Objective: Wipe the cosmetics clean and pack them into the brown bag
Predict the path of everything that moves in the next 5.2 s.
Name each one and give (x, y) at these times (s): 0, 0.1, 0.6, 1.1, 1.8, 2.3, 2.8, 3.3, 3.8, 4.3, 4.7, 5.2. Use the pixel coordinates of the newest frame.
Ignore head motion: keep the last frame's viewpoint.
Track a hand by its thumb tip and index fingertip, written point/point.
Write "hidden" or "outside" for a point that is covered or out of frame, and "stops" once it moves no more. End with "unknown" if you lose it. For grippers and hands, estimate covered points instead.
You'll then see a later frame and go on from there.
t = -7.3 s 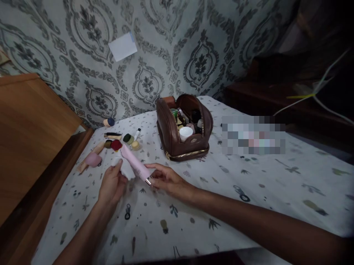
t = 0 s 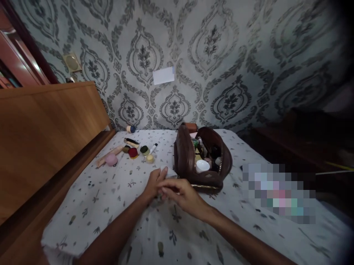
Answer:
white wipe: (168, 174) (164, 172) (139, 161) hidden hidden hidden (132, 176) (152, 193) (138, 180) (145, 187) (154, 191) (151, 190)
black cosmetic tube: (132, 141) (132, 141) (132, 141) (136, 143) (137, 138) (152, 179) (152, 186) (154, 187) stops
left hand: (168, 168)/(163, 181) (162, 165)/(157, 178) (134, 151)/(137, 158) (136, 142)/(134, 138) (134, 138)/(137, 137) unknown
right hand: (162, 188)/(156, 191) (156, 183)/(153, 183) (152, 186)/(150, 185) (151, 186)/(149, 187) (155, 189)/(149, 186) (154, 188)/(155, 172) (157, 193)/(152, 186) (157, 192)/(154, 189) (155, 195)/(155, 191) (156, 196)/(154, 179) (155, 199)/(153, 179) (159, 193)/(156, 178)

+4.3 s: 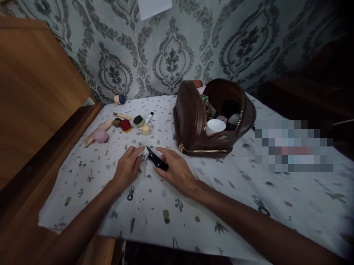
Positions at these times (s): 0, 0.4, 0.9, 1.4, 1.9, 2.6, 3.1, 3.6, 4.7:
white wipe: (144, 160) (154, 163) (150, 162) (136, 158) (154, 168) (153, 150) (156, 154) (154, 162) (147, 175)
black cosmetic tube: (157, 160) (153, 158) (156, 159) (153, 158) (157, 154) (151, 166) (164, 151) hidden (158, 162)
left hand: (141, 156)/(147, 147) (148, 164)/(157, 159) (142, 159)/(150, 152) (130, 152)/(135, 146) (147, 165)/(157, 157) (152, 144)/(151, 142) (153, 157)/(155, 153) (150, 165)/(148, 163) (150, 178)/(144, 177)
right hand: (156, 167)/(153, 150) (156, 170)/(152, 150) (160, 164)/(155, 149) (162, 159)/(156, 158) (162, 159)/(159, 164) (156, 170)/(155, 165) (166, 152)/(163, 146) (160, 154)/(162, 159) (165, 150)/(161, 148)

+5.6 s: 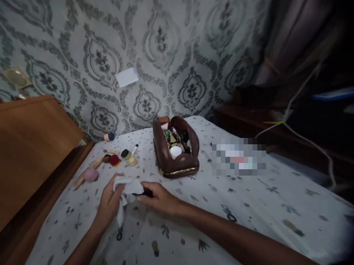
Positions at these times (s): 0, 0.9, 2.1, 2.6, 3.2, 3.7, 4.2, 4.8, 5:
white wipe: (126, 191) (169, 171) (168, 135) (169, 135) (169, 136) (168, 136) (155, 131) (134, 185) (130, 187)
black cosmetic tube: (144, 192) (217, 155) (194, 102) (165, 114) (165, 122) (166, 122) hidden hidden hidden
left hand: (126, 179)/(125, 184) (178, 162)/(174, 169) (168, 132)/(172, 127) (169, 133)/(170, 127) (168, 134)/(170, 128) (167, 134)/(171, 127) (155, 129)/(159, 123) (133, 188)/(137, 179) (131, 186)/(133, 187)
right hand: (136, 199)/(136, 195) (229, 158)/(225, 149) (196, 92)/(195, 97) (166, 110)/(164, 112) (170, 122)/(167, 125) (173, 123)/(164, 125) (174, 121)/(166, 123) (167, 162)/(159, 169) (151, 195)/(146, 202)

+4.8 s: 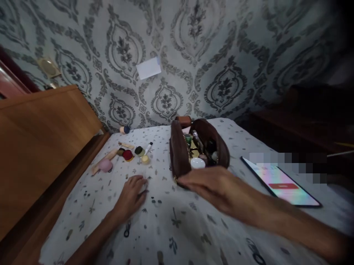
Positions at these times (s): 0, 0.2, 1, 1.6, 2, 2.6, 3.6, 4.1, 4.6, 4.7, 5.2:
white wipe: (144, 187) (140, 189) (127, 153) (141, 191) (140, 198) (131, 186) hidden (138, 201) (137, 208) (144, 213) (151, 228)
beige tube with metallic cap: (127, 146) (127, 146) (134, 161) (142, 180) (135, 190) (142, 197) (140, 189) (145, 190) (144, 190) (144, 186) (152, 178)
left hand: (143, 190)/(148, 182) (141, 188)/(143, 190) (133, 146)/(131, 143) (133, 182)/(139, 179) (140, 201)/(146, 196) (130, 180)/(131, 183) unknown
right hand: (187, 183)/(175, 187) (163, 209)/(156, 214) (145, 194)/(145, 195) (146, 192)/(146, 179) (146, 201)/(143, 195) (147, 204)/(143, 198) (149, 204)/(146, 201) (150, 206)/(149, 205) (150, 206)/(149, 207) (151, 204)/(152, 207) (154, 200)/(159, 205)

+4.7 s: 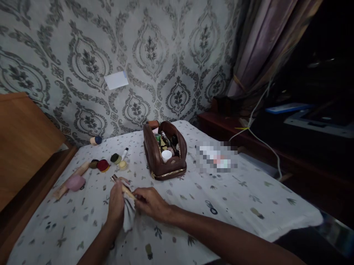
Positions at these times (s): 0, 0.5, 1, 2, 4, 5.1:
white wipe: (128, 212) (136, 223) (131, 220) (121, 201) hidden (132, 197)
beige tube with metallic cap: (125, 188) (132, 179) (139, 183) (134, 194) (131, 184) (117, 202)
left hand: (118, 178)/(127, 184) (137, 184)/(139, 183) (139, 190)/(138, 196) (113, 181)/(118, 186) unknown
right hand: (134, 203)/(136, 205) (136, 198)/(141, 201) (135, 186)/(134, 187) (131, 196)/(136, 198) (132, 204)/(133, 193) (139, 198)/(138, 199)

